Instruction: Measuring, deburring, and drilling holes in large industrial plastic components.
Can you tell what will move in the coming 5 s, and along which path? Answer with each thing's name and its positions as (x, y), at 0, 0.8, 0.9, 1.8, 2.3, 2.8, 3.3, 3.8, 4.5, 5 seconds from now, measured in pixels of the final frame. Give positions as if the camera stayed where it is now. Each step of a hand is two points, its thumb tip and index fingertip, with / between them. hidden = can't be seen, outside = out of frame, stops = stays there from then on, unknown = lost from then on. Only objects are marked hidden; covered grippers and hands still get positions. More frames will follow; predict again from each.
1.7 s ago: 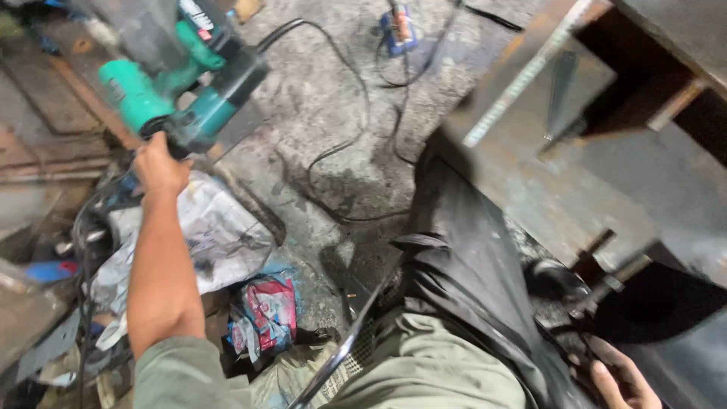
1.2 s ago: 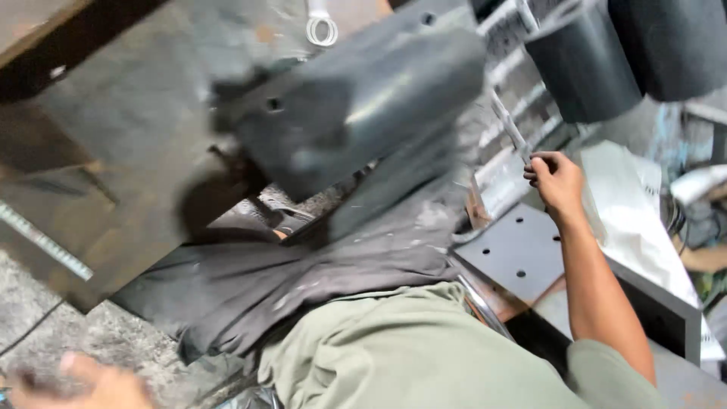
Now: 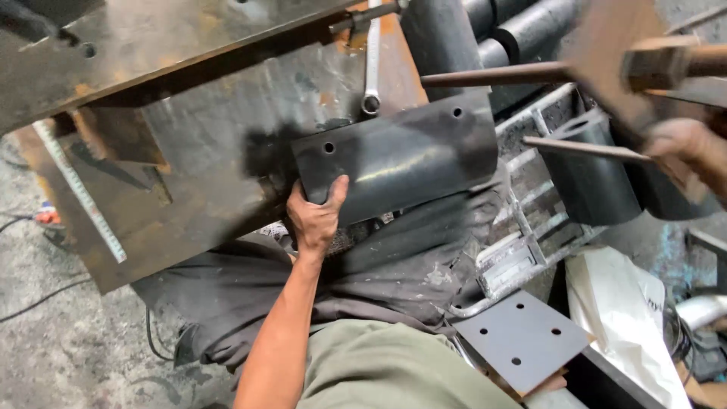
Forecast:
black D-shaped plastic block with two drilled holes: (398, 159) (404, 182) (402, 182) (395, 191) (394, 186) (411, 185) (411, 185) (406, 199) (423, 191) (407, 183)
rusty metal jig with handle and two pins: (630, 85) (466, 112) (442, 114) (425, 121) (437, 118) (447, 121) (435, 127) (408, 152) (419, 147) (423, 153)
left hand: (344, 178)/(327, 172) (342, 180)/(322, 169) (341, 180)/(320, 170) (347, 181)/(322, 179) (339, 186)/(324, 180) (290, 54)/(294, 54) (307, 82)/(317, 84) (307, 112)/(308, 105) (442, 213)/(432, 166) (444, 225)/(428, 184)
right hand: (649, 131)/(654, 113) (452, 138)/(448, 97) (436, 143)/(437, 105) (420, 146)/(435, 122) (398, 147)/(428, 114) unknown

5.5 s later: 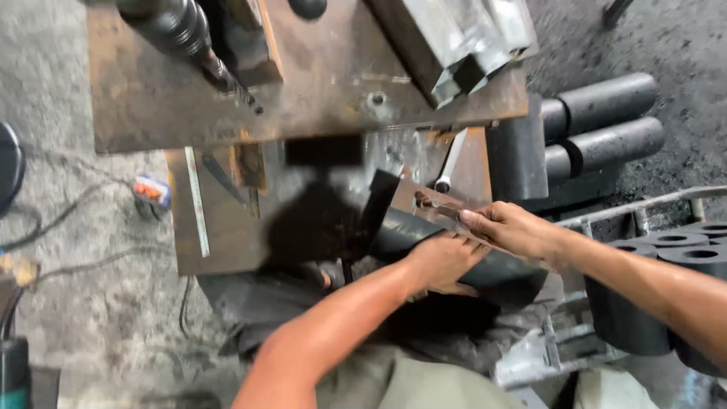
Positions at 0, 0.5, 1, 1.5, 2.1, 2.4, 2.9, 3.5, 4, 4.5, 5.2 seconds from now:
black D-shaped plastic block with two drilled holes: (460, 252) (469, 245) (459, 245) (465, 235) (450, 239) (433, 217) (439, 204) (449, 205) (453, 209) (454, 204) (447, 201)
rusty metal jig with handle and two pins: (477, 225) (475, 214) (482, 223) (481, 211) (471, 215) (478, 206) (496, 210) (562, 226) (608, 217) (641, 229) (633, 215)
left hand: (477, 289)/(487, 230) (475, 269)/(495, 242) (398, 177)/(396, 173) (398, 171)/(390, 169) (401, 202)/(393, 196) (468, 262)/(471, 226) (480, 279)/(481, 236) (491, 274)/(518, 218) (487, 274)/(517, 222) (506, 289)/(513, 227) (506, 287)/(514, 228)
right hand: (462, 216)/(469, 242) (477, 207)/(491, 240) (475, 211)/(492, 243) (477, 191)/(487, 226) (473, 187)/(472, 217) (476, 189)/(482, 219) (504, 185)/(512, 224) (601, 210)/(605, 259) (650, 195)/(641, 246) (702, 211)/(673, 239) (695, 201)/(673, 241)

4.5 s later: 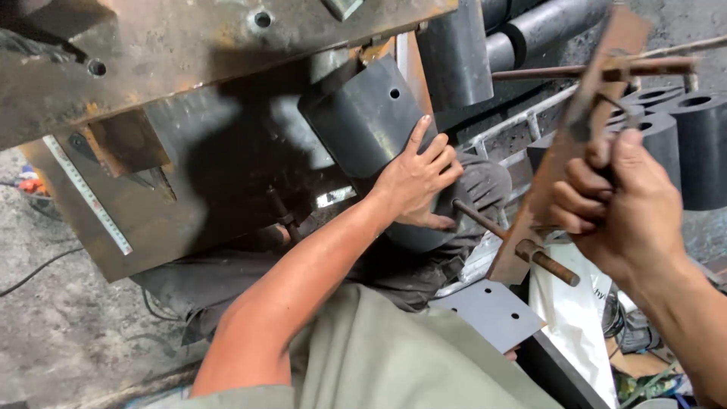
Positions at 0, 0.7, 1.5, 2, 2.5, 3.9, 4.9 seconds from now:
black D-shaped plastic block with two drilled holes: (384, 148) (376, 145) (407, 170) (372, 144) (363, 173) (484, 237) (483, 248)
rusty metal jig with handle and two pins: (570, 153) (547, 127) (568, 284) (485, 274) (462, 274) (455, 285) (455, 285)
left hand: (451, 228)/(449, 161) (450, 225)/(450, 162) (465, 174)/(453, 154) (361, 78)/(335, 72) (305, 124)/(293, 142) (363, 246)/(352, 223) (353, 294)/(339, 244)
right hand: (631, 120)/(602, 158) (625, 107)/(603, 156) (570, 271)/(573, 289) (474, 275)/(471, 288) (469, 257)/(468, 255) (622, 337)/(570, 275) (563, 263)/(565, 236)

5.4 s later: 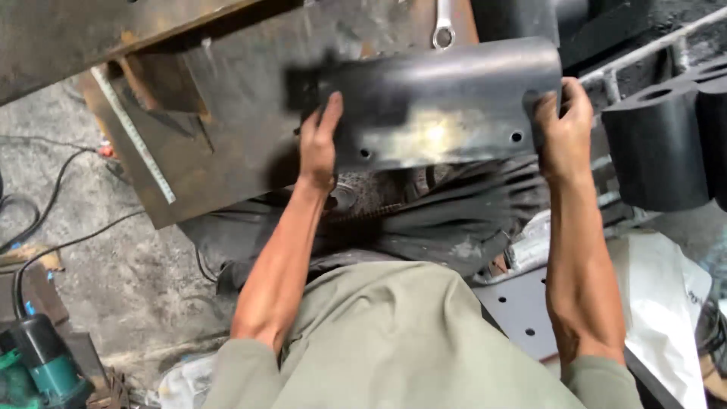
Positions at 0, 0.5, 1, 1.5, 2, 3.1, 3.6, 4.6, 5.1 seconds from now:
black D-shaped plastic block with two drilled holes: (437, 108) (436, 106) (428, 104) (426, 104) (421, 113) (423, 91) (425, 89) (450, 76) (450, 76)
rusty metal jig with handle and two pins: (498, 266) (498, 266) (540, 272) (602, 280) (572, 186) (421, 175) (417, 148) (479, 121) (459, 128)
left hand: (334, 106)/(346, 102) (343, 92)/(345, 114) (344, 83)/(348, 85) (320, 91)/(333, 86) (317, 106)/(347, 93) (325, 109)/(337, 130) (328, 107)/(343, 123) (340, 67)/(350, 47) (340, 85)/(326, 66)
right hand: (538, 100)/(536, 97) (576, 150)/(574, 140) (476, 231)/(483, 220) (591, 254)/(598, 250) (561, 147)/(547, 106) (431, 180)/(431, 150) (422, 156)/(453, 133) (627, 1)/outside (589, 26)/(580, 12)

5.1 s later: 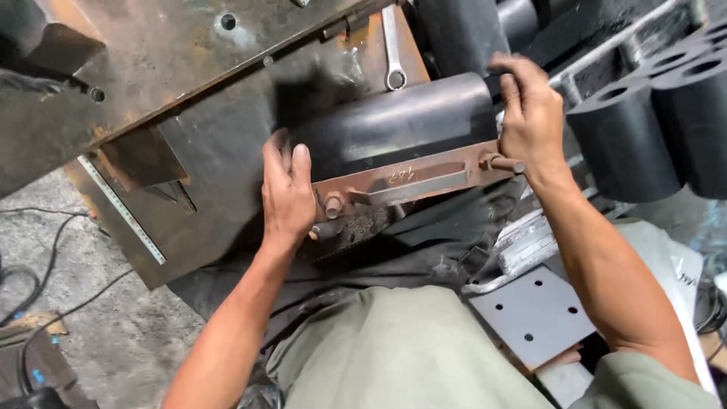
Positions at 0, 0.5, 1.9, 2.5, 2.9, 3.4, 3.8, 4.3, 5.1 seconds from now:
black D-shaped plastic block with two drilled holes: (392, 131) (397, 118) (387, 117) (387, 137) (385, 132) (388, 136) (402, 132) (383, 152) (388, 130)
rusty metal jig with handle and two pins: (409, 182) (412, 171) (404, 163) (401, 166) (395, 177) (386, 182) (391, 182) (462, 211) (527, 238)
left hand: (299, 149)/(284, 130) (295, 150)/(270, 133) (294, 140)/(270, 127) (286, 148)/(262, 147) (401, 238)/(413, 211) (406, 213)/(414, 190) (425, 207)/(419, 188) (378, 213)/(384, 195) (289, 151)/(280, 157)
right hand: (515, 70)/(506, 56) (508, 68)/(494, 66) (486, 77)/(498, 67) (491, 73)/(501, 75) (371, 207)/(387, 177) (367, 201)/(370, 190) (371, 196)/(399, 208) (720, 239)/(715, 258) (523, 227)/(522, 238)

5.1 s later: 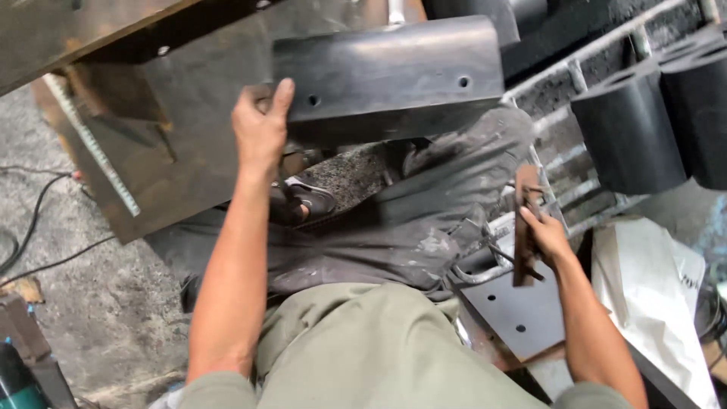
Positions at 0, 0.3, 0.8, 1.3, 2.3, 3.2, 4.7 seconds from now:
black D-shaped plastic block with two drilled holes: (389, 80) (375, 92) (376, 100) (397, 104) outside outside hidden
rusty metal jig with handle and two pins: (527, 225) (500, 237) (479, 243) (479, 243) (479, 243) (479, 243) hidden
left hand: (281, 83)/(272, 97) (290, 94)/(281, 107) (274, 34)/(292, 73) (293, 57)/(300, 85) outside (403, 119)/(399, 89) (17, 400)/(35, 385)
right hand: (523, 210)/(522, 222) (489, 217)/(494, 225) (548, 163)/(534, 174) (496, 61)/(474, 97) (599, 14)/(597, 16) (474, 180)/(479, 168) unknown

